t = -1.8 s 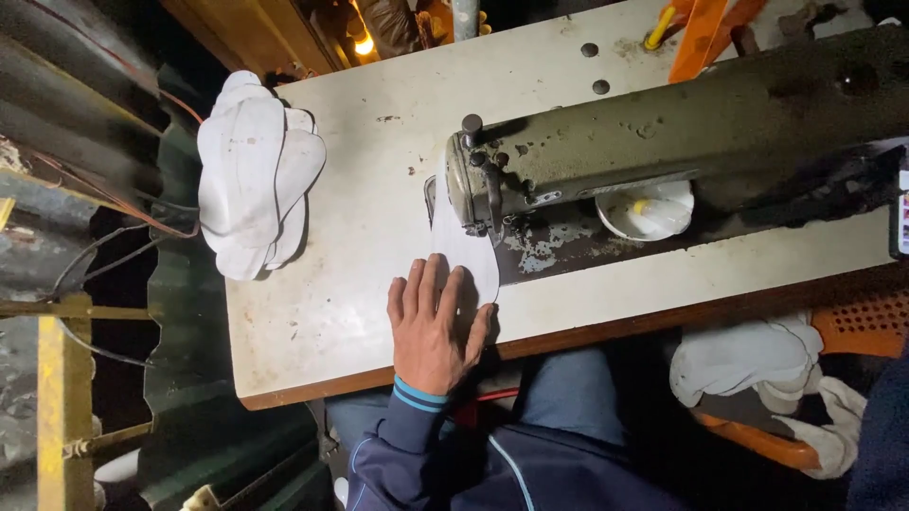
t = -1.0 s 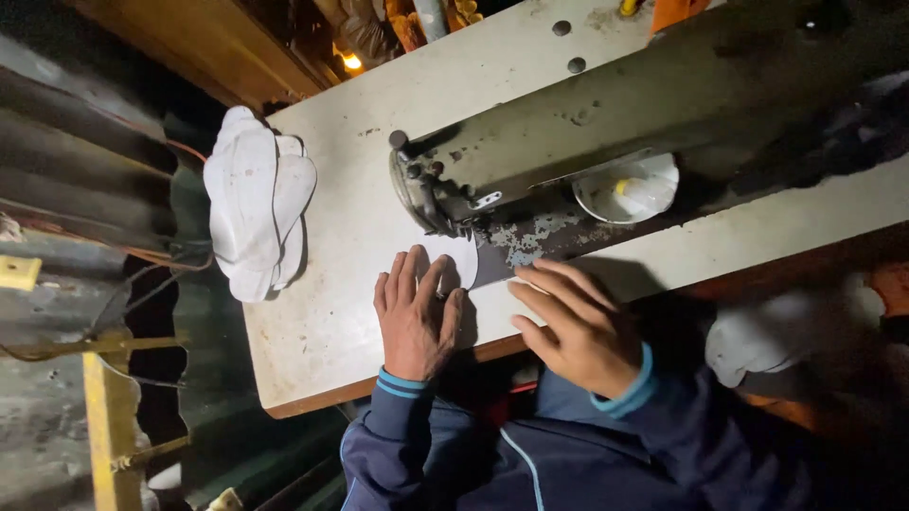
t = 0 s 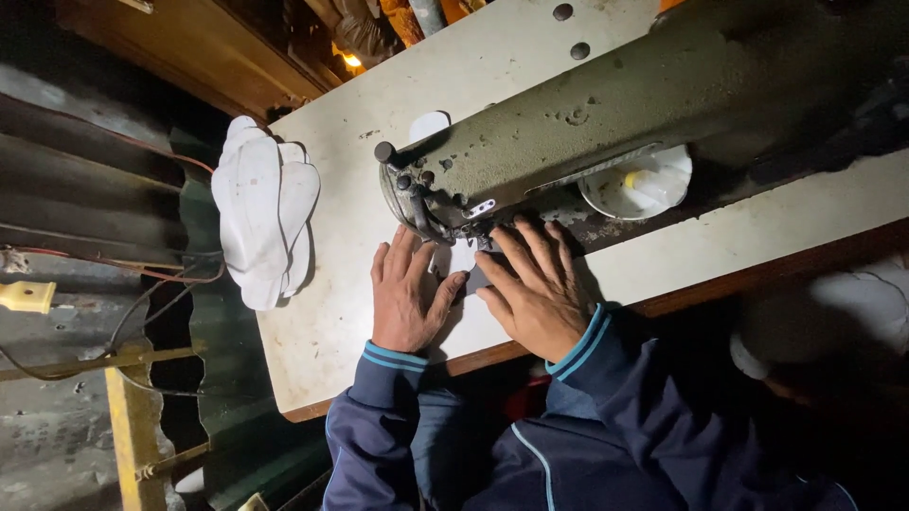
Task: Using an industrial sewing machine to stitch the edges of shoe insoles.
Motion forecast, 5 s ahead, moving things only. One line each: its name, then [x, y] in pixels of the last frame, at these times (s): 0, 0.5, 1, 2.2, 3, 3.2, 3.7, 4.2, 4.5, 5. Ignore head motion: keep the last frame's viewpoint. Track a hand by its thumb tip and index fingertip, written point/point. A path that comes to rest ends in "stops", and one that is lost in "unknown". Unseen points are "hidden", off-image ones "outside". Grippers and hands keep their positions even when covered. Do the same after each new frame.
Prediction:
white shoe insole: [443, 196] [436, 198] [412, 207] [398, 279] [442, 292] [440, 298] [444, 295] [450, 291] [451, 287] [453, 278]
left hand: [463, 278]/[440, 243] [465, 270]/[436, 238] [459, 275]/[430, 244] [461, 302]/[442, 274] [466, 352]/[438, 319] [448, 375]/[430, 349] [454, 385]/[437, 361] [462, 377]/[454, 359] [461, 370]/[455, 355] [467, 357]/[457, 339]

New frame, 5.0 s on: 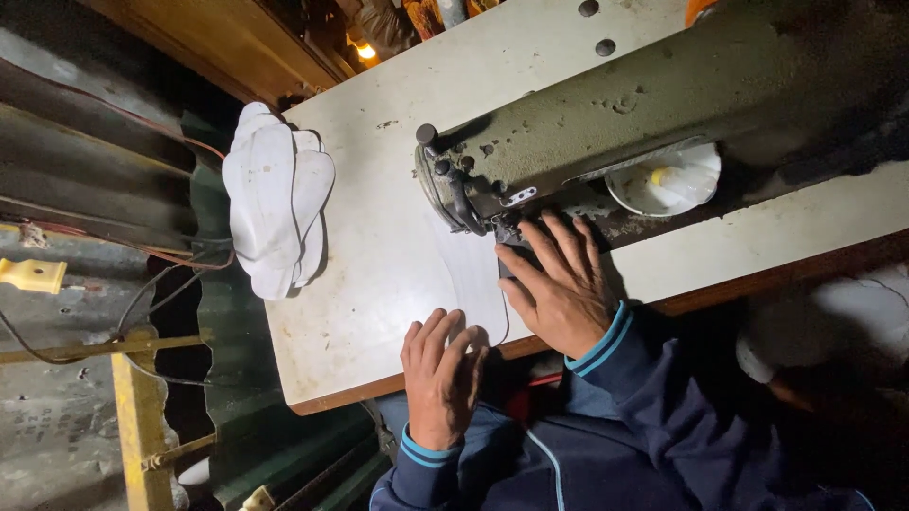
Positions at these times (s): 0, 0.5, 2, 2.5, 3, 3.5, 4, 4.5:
white shoe insole: [472, 270] [475, 259] [471, 243] [467, 235] [461, 213] [456, 204] [448, 193] [425, 225]
left hand: [483, 351]/[473, 332] [487, 340]/[482, 323] [494, 312]/[481, 286] [493, 302]/[479, 278] [486, 292]/[476, 269] [476, 283]/[469, 258] [480, 274]/[462, 257] [477, 276]/[449, 214]
right hand: [503, 280]/[499, 250] [507, 277]/[500, 252] [515, 272]/[500, 254] [514, 273]/[502, 250] [513, 272]/[503, 249] [510, 279]/[504, 255] [604, 377]/[595, 349] [759, 398]/[773, 381]

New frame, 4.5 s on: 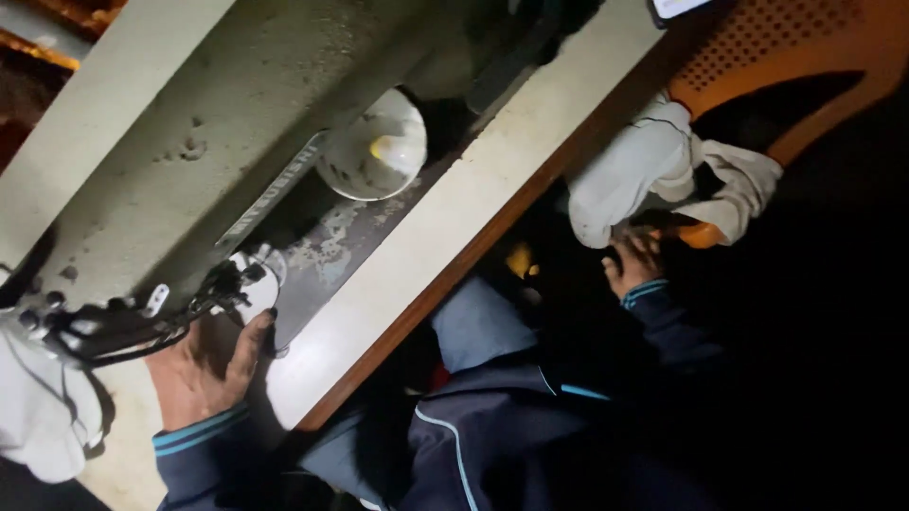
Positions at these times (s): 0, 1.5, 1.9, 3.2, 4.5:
white shoe insole: [178, 309] [221, 367] [254, 358] [262, 353] [254, 348]
white shoe insole: [622, 173] [615, 177] [621, 177] [492, 304] [197, 429]
left hand: [275, 325]/[208, 277] [301, 375]/[248, 363] [329, 384]/[280, 365] [349, 411]/[297, 383] [179, 457]/[137, 435]
right hand: [605, 260]/[609, 241] [593, 191]/[604, 168] [630, 172]/[637, 176] [602, 309]/[598, 252] [341, 413]/[309, 392]

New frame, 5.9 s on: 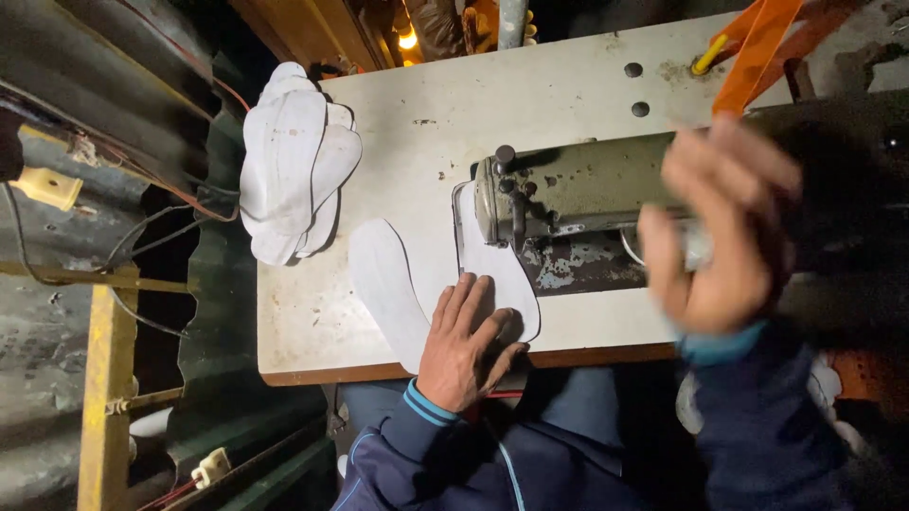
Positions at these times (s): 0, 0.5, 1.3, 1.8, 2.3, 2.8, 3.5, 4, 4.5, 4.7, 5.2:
white shoe insole: [494, 267] [497, 252] [501, 245] [500, 242] [503, 224] [501, 208] [494, 192] [487, 183] [482, 176] [481, 174] [473, 167]
white shoe insole: [391, 294] [391, 294] [452, 334] [476, 353] [493, 374] [502, 365] [503, 355] [503, 350] [505, 339] [504, 335] [503, 322]
left hand: [522, 345]/[506, 315] [510, 337]/[498, 300] [474, 392]/[439, 309] [458, 404]/[472, 339] [442, 379]/[490, 340] [465, 368]/[497, 332] [476, 362]/[498, 323] [475, 360]/[498, 320] [472, 351]/[499, 312] [466, 343]/[499, 306] [475, 334]/[495, 296]
right hand: [645, 226]/[651, 188] [525, 317]/[524, 286] [523, 320]/[527, 283] [524, 307]/[526, 282] [525, 296]/[526, 275] [529, 294]/[528, 272] [530, 292]/[525, 266] [531, 291]/[525, 266] [531, 291]/[523, 269] stops

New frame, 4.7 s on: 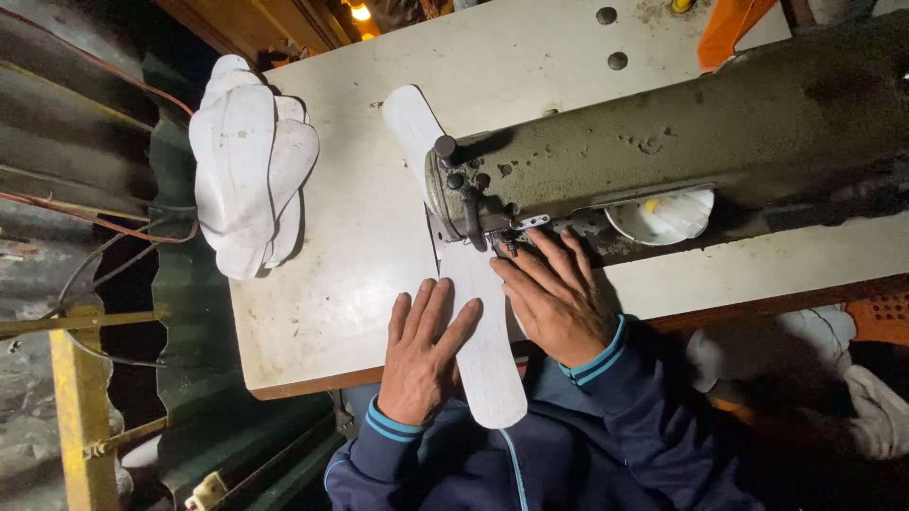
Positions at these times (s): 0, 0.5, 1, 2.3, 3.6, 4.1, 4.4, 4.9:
white shoe insole: [433, 163] [422, 157] [422, 157] [365, 178] [196, 146] [224, 177] stops
white shoe insole: [481, 334] [479, 320] [475, 303] [462, 281] [466, 267] [463, 263] [460, 261] [458, 241]
left hand: [447, 342]/[475, 302] [454, 332]/[471, 290] [448, 331]/[458, 293] [407, 226]/[365, 210] [249, 226]/[216, 202] [482, 330]/[453, 269] [484, 328]/[450, 266] [476, 318]/[438, 236]

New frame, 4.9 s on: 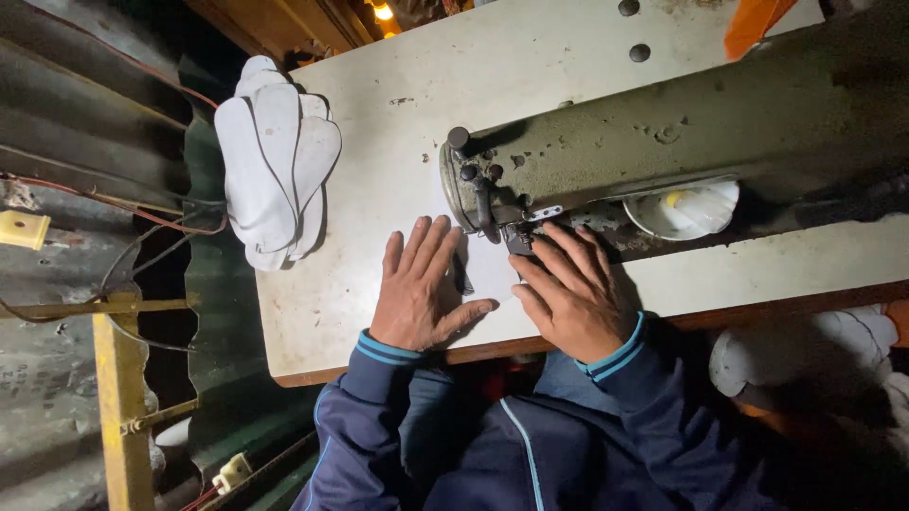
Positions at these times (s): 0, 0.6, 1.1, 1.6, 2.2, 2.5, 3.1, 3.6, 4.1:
white shoe insole: [477, 234] [483, 211] [480, 193] [477, 180] [476, 165] [469, 162] [425, 194] [417, 244] [455, 280]
left hand: [495, 311]/[458, 230] [488, 293]/[459, 221] [475, 267]/[459, 209] [467, 252]/[460, 192] [464, 239]/[463, 179] [463, 236]/[456, 180] [466, 260]/[436, 213] [465, 293]/[438, 254] [485, 326]/[464, 290]
right hand: [514, 285]/[514, 262] [518, 284]/[518, 255] [519, 284]/[516, 255] [514, 285]/[516, 253] [499, 276]/[509, 243] [497, 273]/[509, 237] [499, 273]/[507, 239] [499, 275]/[506, 242] [510, 271]/[506, 243]

